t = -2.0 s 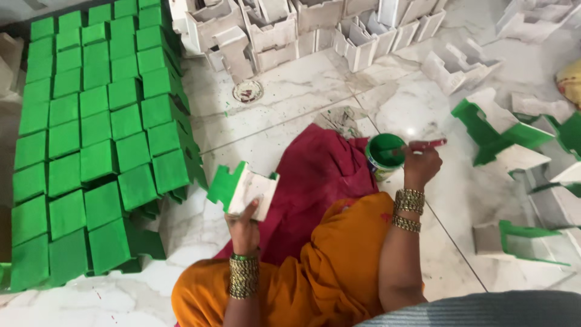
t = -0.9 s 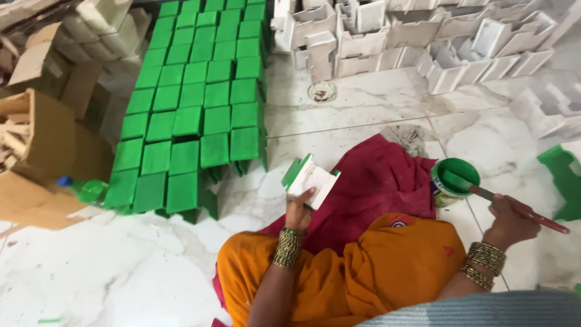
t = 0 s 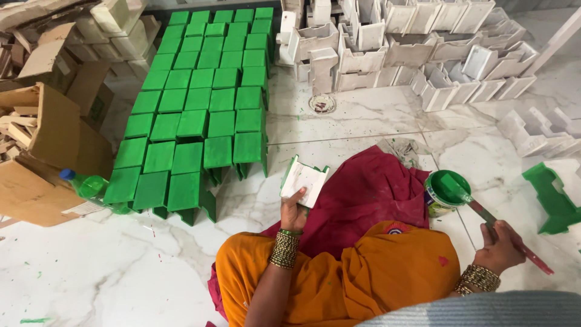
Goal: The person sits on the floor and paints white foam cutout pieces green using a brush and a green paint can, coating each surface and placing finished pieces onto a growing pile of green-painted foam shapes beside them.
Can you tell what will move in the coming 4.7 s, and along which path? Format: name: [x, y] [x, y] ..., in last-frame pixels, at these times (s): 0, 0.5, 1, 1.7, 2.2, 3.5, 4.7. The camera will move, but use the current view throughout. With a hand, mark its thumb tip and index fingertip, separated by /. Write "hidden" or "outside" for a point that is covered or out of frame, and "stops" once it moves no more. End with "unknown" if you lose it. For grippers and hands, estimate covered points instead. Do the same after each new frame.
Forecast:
white and green foam cutout piece: [304, 182] [297, 183] [295, 185] [292, 184] [292, 189] [288, 187] [293, 199]
red-handled paintbrush: [497, 224] [488, 232] [490, 238] [485, 242] [491, 249] [392, 236] [367, 252]
left hand: [304, 189]/[299, 174] [296, 187]/[292, 174] [294, 191]/[290, 177] [284, 189]/[284, 176] [269, 198]/[276, 183] [272, 204]/[274, 187] [270, 207]/[278, 188]
right hand: [500, 216]/[505, 220] [497, 226]/[498, 228] [500, 233]/[502, 233] [502, 242]/[498, 243] [503, 242]/[502, 245] [396, 250]/[408, 242] [366, 266]/[375, 263]

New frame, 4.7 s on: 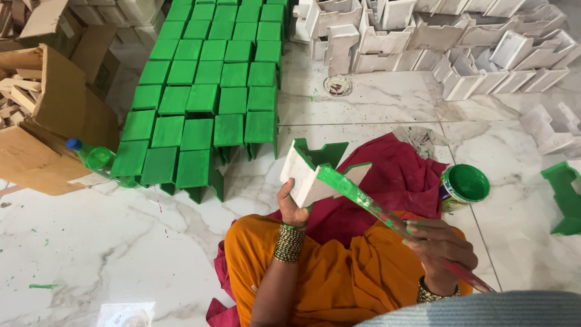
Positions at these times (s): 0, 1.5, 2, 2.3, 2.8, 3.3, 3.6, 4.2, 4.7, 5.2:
red-handled paintbrush: [405, 230] [404, 231] [402, 230] [403, 229] [401, 231] [425, 219] [394, 210] [398, 210] [392, 210] [389, 212]
right hand: [403, 245]/[414, 242] [403, 244]/[410, 240] [397, 241]/[404, 237] [400, 242]/[408, 239] [399, 242]/[403, 236] [427, 224]/[441, 217] [407, 213]/[412, 206] [408, 213]/[414, 208] [402, 214]/[410, 208] [399, 216]/[407, 209]

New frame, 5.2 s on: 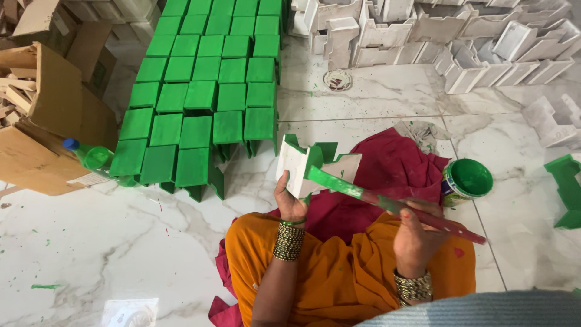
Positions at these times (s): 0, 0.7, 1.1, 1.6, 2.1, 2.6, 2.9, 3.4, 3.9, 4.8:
red-handled paintbrush: [394, 206] [395, 205] [384, 207] [392, 208] [397, 207] [401, 175] [392, 197] [395, 226] [376, 209] [382, 215]
right hand: [405, 210]/[413, 203] [405, 206]/[415, 203] [397, 210]/[402, 204] [404, 211]/[410, 205] [407, 208]/[414, 202] [404, 174]/[416, 169] [389, 197]/[401, 190] [394, 230]/[408, 222] [384, 208]/[392, 205] [389, 215]/[397, 211]

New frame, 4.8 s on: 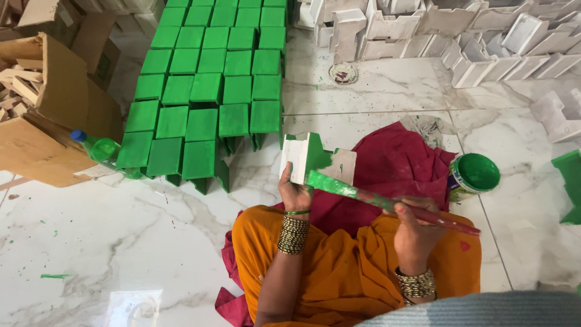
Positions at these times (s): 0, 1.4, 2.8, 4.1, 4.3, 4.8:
red-handled paintbrush: [392, 205] [391, 217] [414, 197] [398, 204] [411, 205] [412, 217]
right hand: [400, 205]/[408, 201] [389, 226]/[398, 214] [437, 212]/[434, 193] [399, 208]/[407, 200] [411, 209]/[420, 200] [400, 218]/[411, 211]

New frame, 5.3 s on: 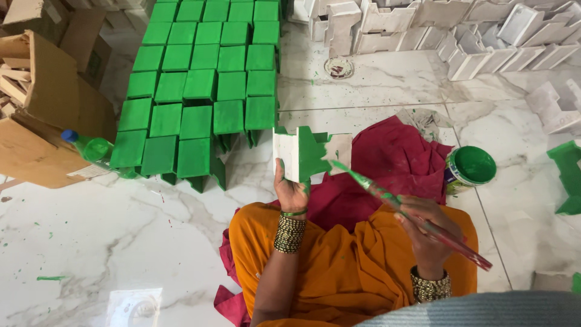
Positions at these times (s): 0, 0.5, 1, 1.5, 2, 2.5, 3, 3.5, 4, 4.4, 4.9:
white and green foam cutout piece: [311, 154] [311, 156] [316, 158] [319, 160] [315, 163] [314, 162] [321, 157] [322, 161] [323, 161] [322, 163] [319, 158]
red-handled paintbrush: [409, 213] [424, 201] [428, 193] [431, 190] [434, 191] [500, 184] [507, 176] [559, 206] [533, 193] [542, 191] [423, 170]
left hand: [276, 162]/[287, 148] [276, 162]/[288, 150] [279, 164]/[293, 149] [281, 165]/[294, 150] [278, 169]/[291, 156] [285, 175]/[296, 161] [295, 169]/[304, 156] [298, 173]/[306, 158] [300, 173]/[307, 158] [293, 170]/[304, 158] [283, 164]/[297, 151]
right hand: [396, 216]/[406, 208] [418, 204]/[426, 199] [429, 192]/[438, 187] [431, 190]/[441, 185] [430, 192]/[440, 187] [489, 176]/[498, 175] [491, 166]/[500, 163] [550, 198]/[569, 198] [519, 181]/[533, 180] [557, 195]/[563, 192] [437, 175]/[440, 165]

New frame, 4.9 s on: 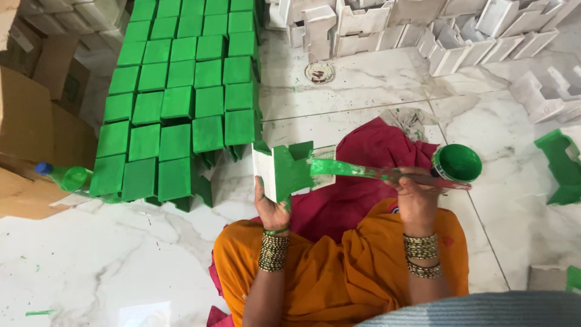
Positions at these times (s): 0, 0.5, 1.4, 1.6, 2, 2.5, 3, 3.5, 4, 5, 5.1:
red-handled paintbrush: [390, 175] [401, 168] [389, 172] [410, 170] [401, 173] [387, 181] [403, 183] [412, 186] [369, 209] [366, 226] [372, 214]
right hand: [404, 179]/[406, 169] [409, 171]/[412, 163] [397, 175]/[403, 166] [412, 172]/[419, 165] [404, 175]/[409, 167] [397, 185]/[402, 175] [409, 189]/[415, 180] [407, 187]/[416, 181] [361, 207]/[367, 201] [358, 227]/[366, 218] [366, 211]/[372, 202]

